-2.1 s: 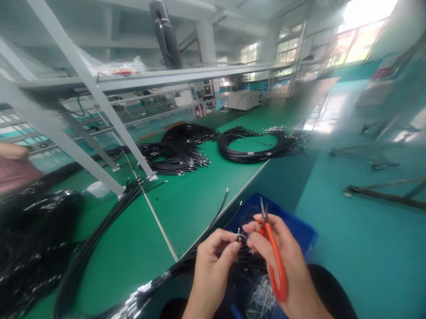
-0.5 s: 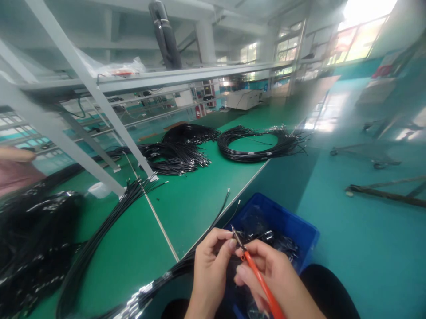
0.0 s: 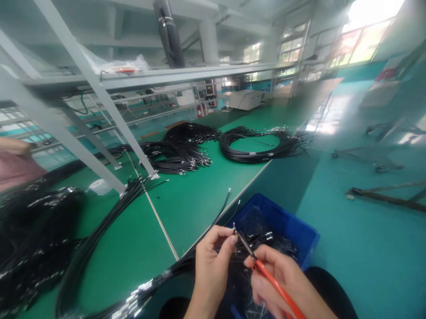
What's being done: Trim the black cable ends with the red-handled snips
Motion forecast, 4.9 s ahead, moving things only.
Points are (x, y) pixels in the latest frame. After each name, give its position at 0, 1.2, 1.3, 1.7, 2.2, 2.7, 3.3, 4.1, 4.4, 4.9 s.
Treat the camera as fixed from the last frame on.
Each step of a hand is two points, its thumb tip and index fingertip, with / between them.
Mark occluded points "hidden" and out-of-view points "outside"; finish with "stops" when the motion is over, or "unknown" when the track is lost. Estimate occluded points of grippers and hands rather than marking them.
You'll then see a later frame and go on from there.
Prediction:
red-handled snips: (265, 272) (271, 251) (271, 251) (265, 253) (271, 268) (266, 264) (283, 274) (293, 250) (298, 246) (277, 242)
black cable: (233, 234) (244, 241) (245, 241) (244, 243) (232, 235) (233, 239) (237, 240) hidden hidden hidden
black cable: (224, 206) (224, 206) (224, 206) (224, 206) (224, 206) (224, 206) (224, 206) (219, 211) (221, 202) (245, 235)
left hand: (236, 237)/(236, 238) (245, 246)/(250, 251) (245, 247)/(250, 253) (244, 248)/(248, 254) (232, 238)/(233, 243) (233, 241)/(235, 245) (236, 243)/(237, 248) (213, 222)/(213, 221) (220, 212)/(221, 208) (246, 237)/(248, 243)
right hand: (243, 274)/(246, 265) (251, 236)/(259, 224) (249, 236)/(257, 225) (251, 239)/(256, 227) (261, 282)/(248, 265) (253, 270)/(244, 262) (275, 291)/(261, 272) (278, 245)/(271, 233) (278, 241)/(276, 228) (253, 230)/(263, 217)

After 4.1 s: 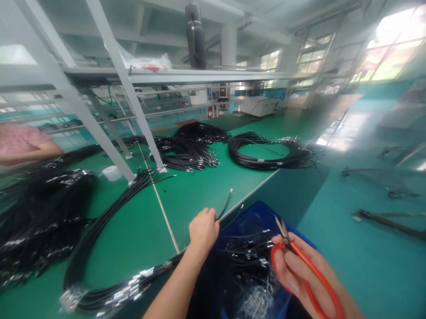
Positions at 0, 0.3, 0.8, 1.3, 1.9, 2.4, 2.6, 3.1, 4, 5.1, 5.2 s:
red-handled snips: (298, 260) (303, 256) (283, 248) (279, 249) (274, 251) (273, 248) (271, 248) (268, 247) stops
black cable: (222, 212) (226, 203) (250, 237) (251, 245) (249, 246) (244, 245) (245, 245) (245, 244) (242, 240) (240, 240) (238, 240)
left hand: (216, 221)/(217, 221) (225, 212)/(226, 209) (251, 240)/(252, 246) (252, 248)/(252, 258) (250, 251)/(250, 262) (248, 249)/(244, 262) (249, 250)/(246, 263) (249, 251)/(246, 256) (244, 240)/(241, 244) (244, 246)/(243, 253) (242, 244)/(241, 252)
right hand: (283, 252)/(276, 240) (283, 248)/(281, 235) (260, 233)/(270, 222) (256, 233)/(266, 223) (254, 234)/(263, 227) (249, 234)/(259, 224) (250, 234)/(259, 224) (250, 235)/(256, 226) (250, 236)/(255, 230) (245, 234)/(255, 224) (247, 235)/(257, 225)

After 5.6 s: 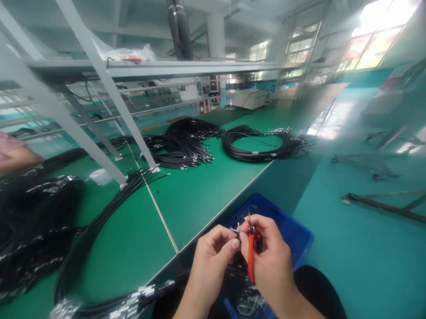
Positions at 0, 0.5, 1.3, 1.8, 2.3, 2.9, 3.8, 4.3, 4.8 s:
red-handled snips: (252, 245) (275, 251) (268, 249) (254, 249) (254, 264) (262, 263) (266, 268) (265, 245) (274, 250)
black cable: (236, 236) (239, 237) (237, 236) (233, 233) (231, 230) (233, 230) (237, 230) (244, 239) (245, 238)
left hand: (241, 240)/(238, 247) (235, 240)/(240, 241) (238, 239)/(238, 246) (235, 237)/(233, 242) (232, 234)/(232, 236) (237, 234)/(235, 236) (237, 234)/(238, 237) (242, 243)/(246, 250) (242, 242)/(245, 249)
right hand: (241, 234)/(245, 222) (252, 234)/(261, 224) (251, 234)/(256, 222) (249, 240)/(249, 229) (234, 266)/(235, 261) (245, 258)/(244, 260) (248, 273)/(253, 257) (247, 235)/(255, 223) (253, 241)/(259, 225)

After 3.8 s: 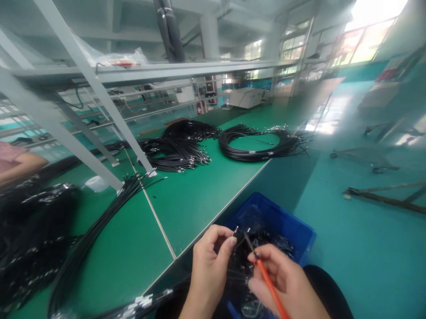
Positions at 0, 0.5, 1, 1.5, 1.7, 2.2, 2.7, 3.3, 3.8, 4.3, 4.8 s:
red-handled snips: (264, 273) (261, 250) (271, 254) (285, 240) (280, 237) (260, 238) (268, 246) (283, 253) (271, 258) (266, 256) (266, 255)
black cable: (233, 234) (240, 243) (242, 242) (216, 220) (215, 223) (225, 215) hidden hidden hidden hidden hidden
black cable: hidden hidden hidden hidden (263, 232) (248, 241) (248, 239) (253, 252) (246, 250) (241, 251) (241, 247)
left hand: (233, 238)/(235, 241) (239, 247)/(242, 254) (238, 247)/(242, 254) (222, 231)/(219, 234) (217, 228)/(213, 229) (227, 223)/(227, 222) (250, 249)/(252, 244) (252, 257)/(254, 269) (248, 253)/(247, 255) (242, 248)/(243, 251) (242, 247)/(241, 251)
right hand: (245, 279)/(250, 261) (242, 239)/(251, 226) (249, 245)/(256, 227) (267, 225)/(273, 217) (267, 224)/(267, 219) (253, 227)/(251, 223) (249, 238)/(260, 225) (259, 240)/(270, 228) (252, 247)/(257, 237) (250, 247)/(253, 236) (249, 244)/(252, 235)

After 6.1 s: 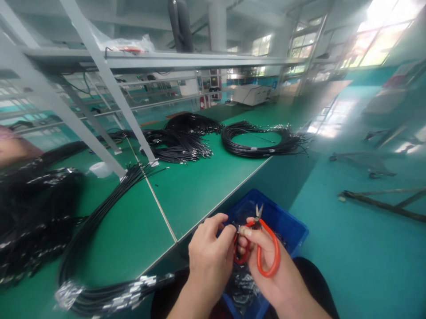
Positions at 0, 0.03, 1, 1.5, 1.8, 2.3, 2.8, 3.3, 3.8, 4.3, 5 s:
red-handled snips: (261, 237) (261, 237) (263, 240) (255, 243) (270, 247) (258, 248) (268, 247) (261, 247) (258, 242) (262, 243) (246, 243)
left hand: (226, 233)/(236, 233) (225, 233)/(234, 233) (237, 236)/(238, 239) (235, 234)/(236, 238) (237, 235)/(240, 237) (236, 237)/(238, 243) (235, 237)/(236, 242) (236, 239)/(239, 242) (237, 237)/(237, 243) (235, 235)/(233, 241) (232, 233)/(232, 238)
right hand: (245, 227)/(249, 221) (245, 227)/(249, 221) (244, 225)/(252, 217) (245, 233)/(250, 224) (250, 230)/(259, 223) (247, 234)/(252, 224) (248, 230)/(256, 222) (240, 233)/(249, 222) (244, 228)/(248, 218) (246, 228)/(252, 217) (245, 235)/(241, 227)

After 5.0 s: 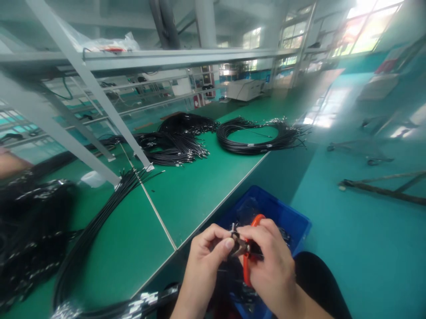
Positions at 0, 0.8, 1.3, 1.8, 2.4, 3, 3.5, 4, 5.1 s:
red-handled snips: (248, 250) (249, 264) (262, 263) (256, 265) (266, 247) (258, 246) (267, 262) (260, 259) (263, 263)
left hand: (233, 239)/(233, 244) (229, 237)/(231, 240) (230, 234)/(232, 235) (235, 239)/(235, 243) (238, 240)/(239, 243) (240, 243)/(241, 249) (226, 234)/(228, 237) (228, 238)/(228, 241) (226, 239)/(227, 241)
right hand: (247, 239)/(241, 233) (232, 270)/(233, 259) (242, 266)/(242, 262) (238, 269)/(239, 263) (246, 242)/(254, 225) (239, 233)/(248, 223) (252, 275)/(244, 258) (250, 260)/(239, 258) (258, 275)/(244, 267)

